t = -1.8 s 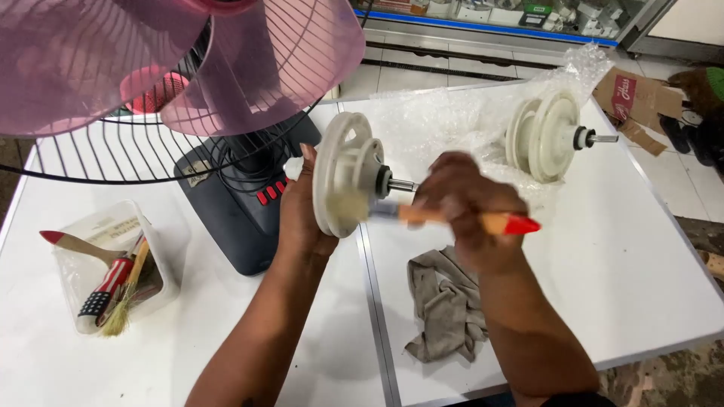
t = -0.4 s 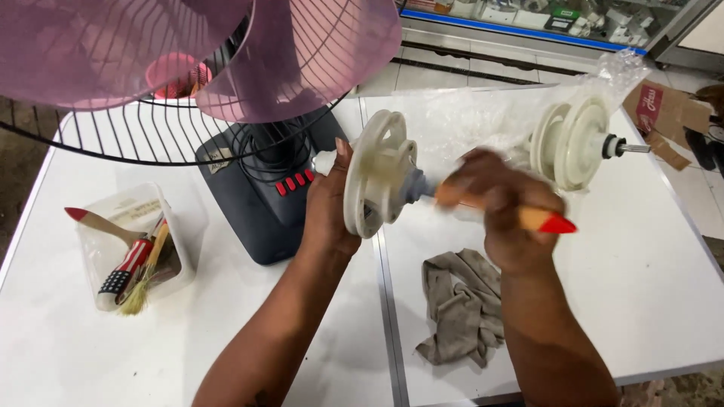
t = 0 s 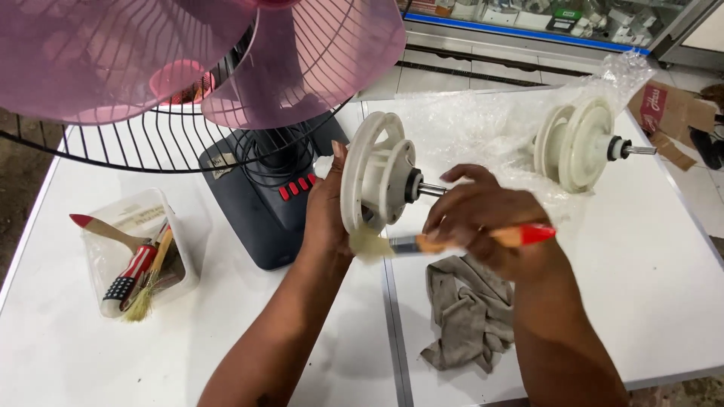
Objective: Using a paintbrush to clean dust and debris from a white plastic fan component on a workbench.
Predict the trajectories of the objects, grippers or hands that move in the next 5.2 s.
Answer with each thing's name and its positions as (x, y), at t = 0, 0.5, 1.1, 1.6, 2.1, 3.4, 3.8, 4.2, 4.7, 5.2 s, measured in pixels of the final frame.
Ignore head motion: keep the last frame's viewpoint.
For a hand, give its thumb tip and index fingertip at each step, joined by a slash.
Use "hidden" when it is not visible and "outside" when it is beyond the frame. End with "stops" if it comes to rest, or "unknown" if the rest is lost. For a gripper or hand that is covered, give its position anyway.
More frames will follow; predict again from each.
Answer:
white plastic wheel assembly with metal shaft: (380, 181) (376, 178) (371, 176) (380, 182) (379, 179) (357, 167) (375, 175) (404, 197) (400, 195) (374, 175)
wooden paintbrush with red tip: (452, 241) (474, 190) (479, 208) (456, 237) (479, 190) (455, 231) (508, 162) (495, 201) (513, 158) (476, 189)
left hand: (344, 141)/(364, 171) (340, 137)/(363, 164) (328, 147)/(369, 164) (335, 146)/(378, 160) (336, 146)/(368, 164) (320, 144)/(353, 149) (348, 157)/(367, 153) (354, 155)/(382, 171) (366, 154)/(393, 173) (337, 154)/(371, 165)
right hand: (470, 247)/(449, 246) (506, 191)/(473, 186) (511, 207)/(481, 205) (457, 221)/(437, 236) (505, 190)/(482, 184) (448, 224)/(440, 227) (511, 141)/(492, 148) (497, 190)/(484, 200) (529, 133)/(497, 153) (466, 165)/(469, 194)

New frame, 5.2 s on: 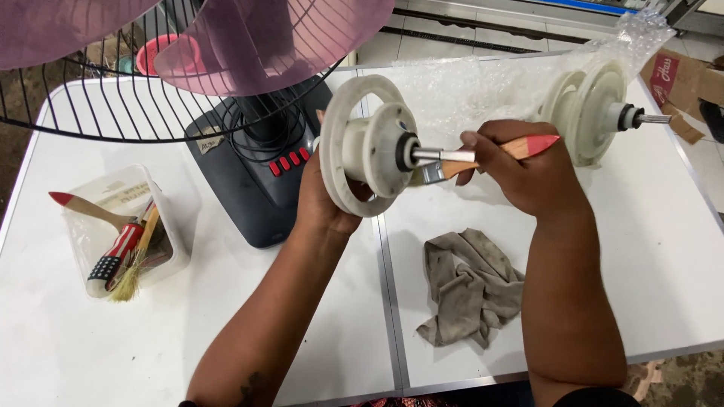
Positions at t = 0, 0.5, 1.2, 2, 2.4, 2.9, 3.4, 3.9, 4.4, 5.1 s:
white plastic wheel assembly with metal shaft: (369, 147) (362, 145) (360, 145) (372, 148) (386, 156) (404, 171) (400, 172) (363, 148) (350, 144) (418, 181)
wooden paintbrush with red tip: (477, 161) (454, 181) (510, 166) (534, 160) (536, 142) (533, 135) (517, 136) (465, 176) (461, 184) (492, 217)
left hand: (329, 125)/(366, 136) (312, 124)/(355, 129) (307, 124)/(350, 127) (303, 129)/(348, 129) (309, 135)/(353, 135) (316, 138)/(360, 138) (315, 136)/(358, 135) (301, 128)/(344, 127) (296, 131)/(331, 124) (380, 146)/(413, 173)
right hand: (468, 135)/(470, 166) (463, 151)/(438, 168) (503, 141)/(486, 160) (530, 131)/(519, 149) (529, 115)/(512, 133) (548, 121)/(525, 127) (534, 115)/(517, 134) (454, 150)/(451, 182) (460, 154)/(447, 183) (492, 214)/(487, 222)

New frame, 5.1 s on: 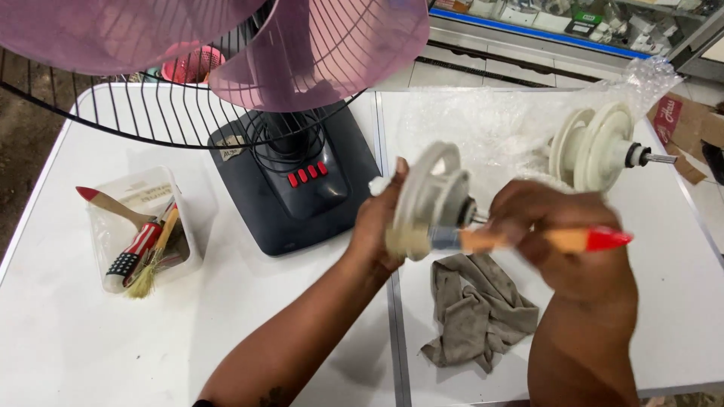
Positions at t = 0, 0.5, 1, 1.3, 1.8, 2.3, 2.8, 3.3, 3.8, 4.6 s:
white plastic wheel assembly with metal shaft: (432, 200) (413, 183) (416, 184) (418, 191) (418, 189) (419, 193) (391, 169) stops
wooden paintbrush with red tip: (507, 240) (492, 224) (544, 167) (519, 212) (545, 159) (547, 160) (474, 236) (506, 229) (536, 222) (555, 215)
left hand: (398, 165)/(427, 192) (371, 148)/(395, 171) (386, 146)/(413, 172) (388, 150)/(415, 172) (372, 147)/(409, 167) (370, 144)/(415, 161) (347, 140)/(385, 151) (351, 143)/(382, 149) (357, 147)/(380, 149) (358, 142)/(381, 144)
right hand: (507, 236)/(502, 243) (486, 224)/(484, 221) (536, 144)/(532, 165) (516, 210)/(513, 209) (545, 148)/(539, 158) (551, 147)/(548, 165) (461, 230)/(453, 232) (491, 227)/(482, 235) (524, 215)/(512, 219) (557, 205)/(546, 209)

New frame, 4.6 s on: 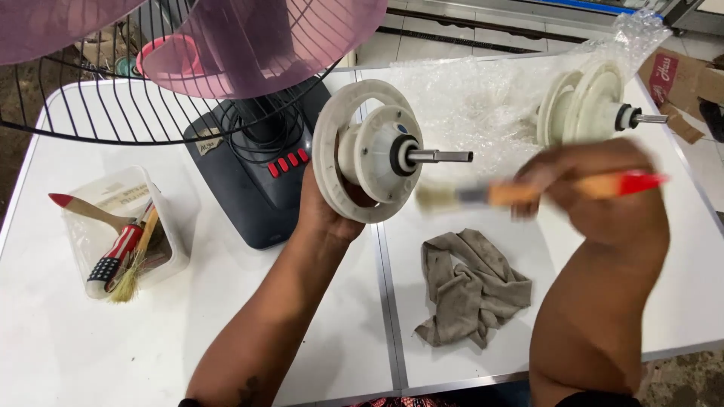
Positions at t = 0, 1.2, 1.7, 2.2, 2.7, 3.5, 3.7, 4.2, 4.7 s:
white plastic wheel assembly with metal shaft: (368, 151) (367, 151) (369, 151) (364, 153) (356, 149) (352, 147) (348, 146) stops
wooden paintbrush with red tip: (540, 191) (528, 193) (526, 199) (490, 161) (490, 182) (483, 149) (499, 154) (480, 159) (466, 196)
left hand: (333, 128)/(358, 128) (319, 117)/(345, 142) (321, 117)/(355, 133) (319, 121)/(355, 131) (308, 118)/(343, 133) (304, 113)/(326, 144) (299, 110)/(320, 145) (300, 97)/(321, 142) (295, 106)/(325, 139)
right hand: (542, 181)/(530, 186) (565, 202)/(527, 209) (541, 195)/(526, 202) (495, 155)/(485, 160) (506, 167)/(491, 180) (505, 117)/(479, 151) (532, 125)/(504, 155) (498, 135)/(474, 165) (466, 179)/(455, 200)

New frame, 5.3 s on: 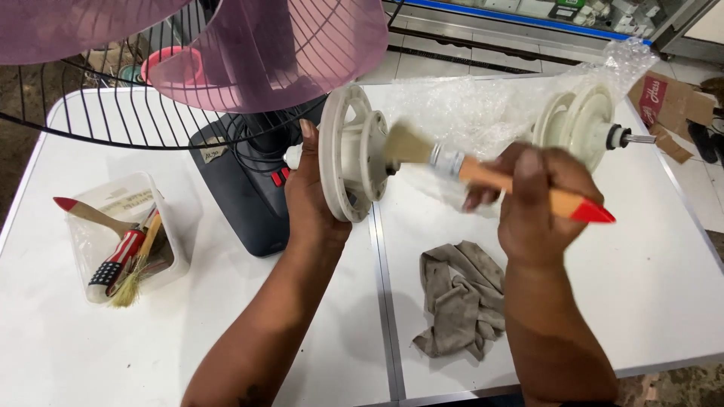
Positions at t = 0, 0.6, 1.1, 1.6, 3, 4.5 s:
white plastic wheel assembly with metal shaft: (353, 154) (364, 162) (361, 158) (350, 157) (365, 164) (345, 153)
wooden paintbrush with red tip: (496, 177) (489, 213) (479, 173) (490, 196) (480, 157) (476, 183)
left hand: (304, 126)/(345, 137) (316, 132)/(349, 158) (319, 125)/(351, 155) (306, 114)/(342, 131) (334, 131)/(358, 151) (303, 123)/(332, 131)
right hand: (527, 159)/(494, 173) (495, 195)/(474, 209) (499, 159)/(486, 180) (510, 183)/(487, 200) (496, 140)/(472, 155) (485, 153)/(476, 175)

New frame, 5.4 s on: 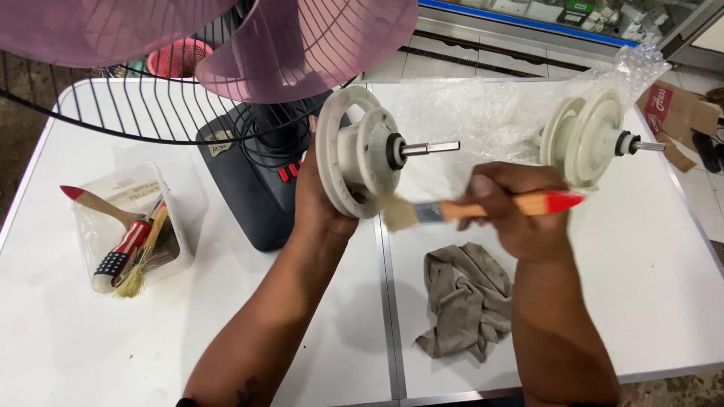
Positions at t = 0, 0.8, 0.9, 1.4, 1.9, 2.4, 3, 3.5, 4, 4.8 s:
white plastic wheel assembly with metal shaft: (358, 153) (388, 166) (390, 166) (386, 164) (386, 162) (391, 165) (416, 177) (395, 162) (400, 157) (388, 161)
wooden paintbrush with red tip: (481, 208) (500, 176) (477, 209) (494, 179) (474, 211) (519, 218) (490, 159) (474, 148) (471, 161) (443, 135)
left hand: (311, 120)/(344, 128) (351, 134)/(351, 166) (348, 131)/(365, 152) (348, 130)/(366, 147) (343, 129)/(361, 151) (356, 133)/(367, 144) (404, 190)/(381, 132) (354, 169)/(354, 116) (369, 174)/(369, 107) (375, 139)/(371, 139)
right hand: (477, 187)/(468, 211) (532, 156)/(504, 174) (478, 177)/(452, 197) (523, 164)/(505, 172) (476, 186)/(455, 209) (543, 213)/(521, 213) (462, 152)/(429, 148) (396, 204)/(446, 197) (426, 215)/(459, 157) (400, 207)/(442, 161)

